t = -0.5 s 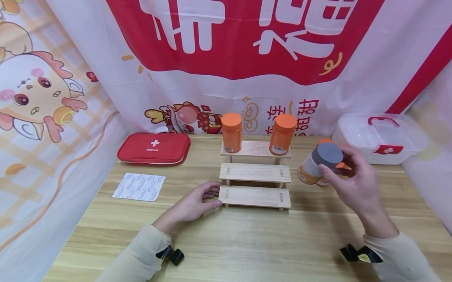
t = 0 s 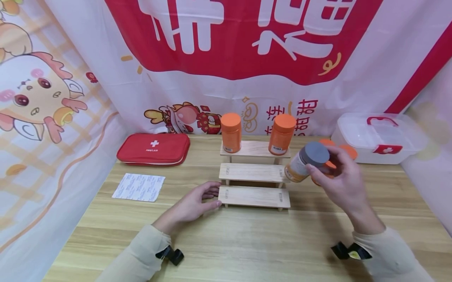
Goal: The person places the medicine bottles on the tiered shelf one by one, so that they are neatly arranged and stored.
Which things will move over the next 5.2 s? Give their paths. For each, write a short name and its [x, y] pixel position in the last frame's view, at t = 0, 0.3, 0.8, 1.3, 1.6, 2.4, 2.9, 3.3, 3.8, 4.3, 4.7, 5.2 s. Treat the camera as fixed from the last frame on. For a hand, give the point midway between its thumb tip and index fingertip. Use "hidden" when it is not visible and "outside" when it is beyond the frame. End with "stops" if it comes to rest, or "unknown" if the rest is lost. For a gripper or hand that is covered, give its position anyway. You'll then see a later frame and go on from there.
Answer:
gray-capped medicine bottle: [306, 162] [299, 161] [285, 160] [272, 159] [264, 159] [246, 157] [237, 158] [233, 159] stops
right hand: [309, 157] [302, 156] [289, 157] [276, 158] [268, 157] [247, 155] [237, 153] [231, 153] [229, 152] [230, 152] [236, 156] [251, 164]

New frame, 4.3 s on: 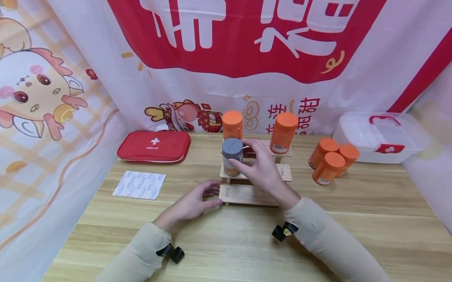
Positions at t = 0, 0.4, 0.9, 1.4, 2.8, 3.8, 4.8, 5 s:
right hand: [231, 151] [238, 155] [252, 163] [267, 165] [327, 165] [339, 165] [327, 165] [324, 165]

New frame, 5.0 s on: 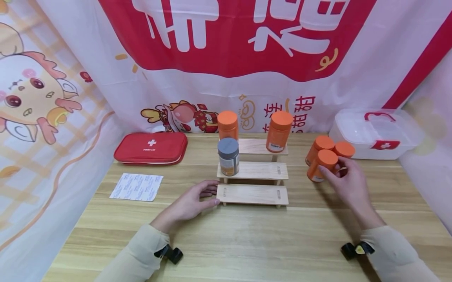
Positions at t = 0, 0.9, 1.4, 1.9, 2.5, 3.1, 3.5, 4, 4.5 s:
orange medicine bottle: [322, 166] [319, 168] [319, 168] [319, 168] [321, 167] [320, 162] [316, 156] [306, 154] [294, 154]
right hand: [321, 162] [319, 162] [319, 162] [318, 163] [321, 160] [321, 155] [317, 152] [307, 146] [295, 148]

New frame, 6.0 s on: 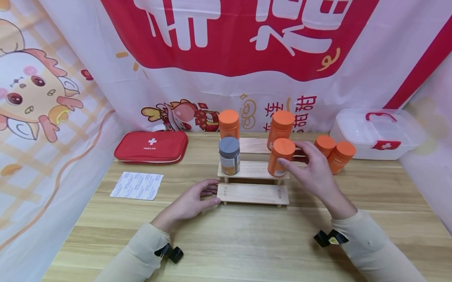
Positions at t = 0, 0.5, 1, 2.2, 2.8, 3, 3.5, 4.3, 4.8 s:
right hand: [279, 151] [279, 151] [279, 151] [307, 155] [322, 156] [327, 155] [338, 156] [349, 152] [341, 149]

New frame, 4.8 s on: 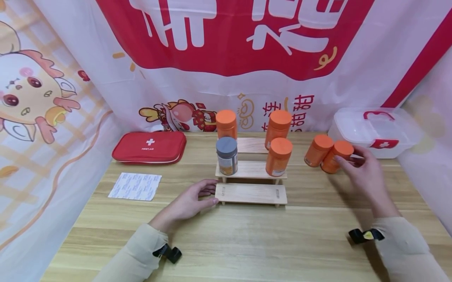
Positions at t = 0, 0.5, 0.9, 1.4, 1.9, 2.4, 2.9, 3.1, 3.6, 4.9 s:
orange medicine bottle: [337, 157] [336, 156] [336, 156] [337, 157] [339, 159] [343, 160] [341, 163] [339, 164] [330, 171] [289, 187]
right hand: [339, 148] [337, 149] [338, 149] [339, 150] [342, 150] [346, 152] [345, 154] [344, 155] [335, 160] [289, 178]

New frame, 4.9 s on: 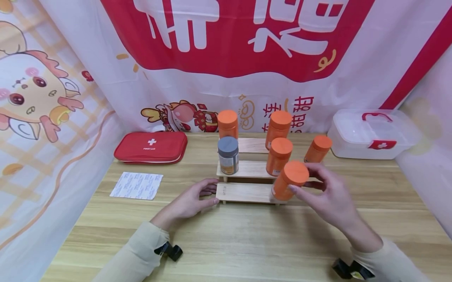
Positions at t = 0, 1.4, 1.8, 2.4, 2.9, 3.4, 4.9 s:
orange medicine bottle: [290, 181] [244, 181] [235, 180] [228, 181] stops
right hand: [289, 177] [242, 178] [234, 177] [226, 176] [226, 177] [226, 176] [262, 180]

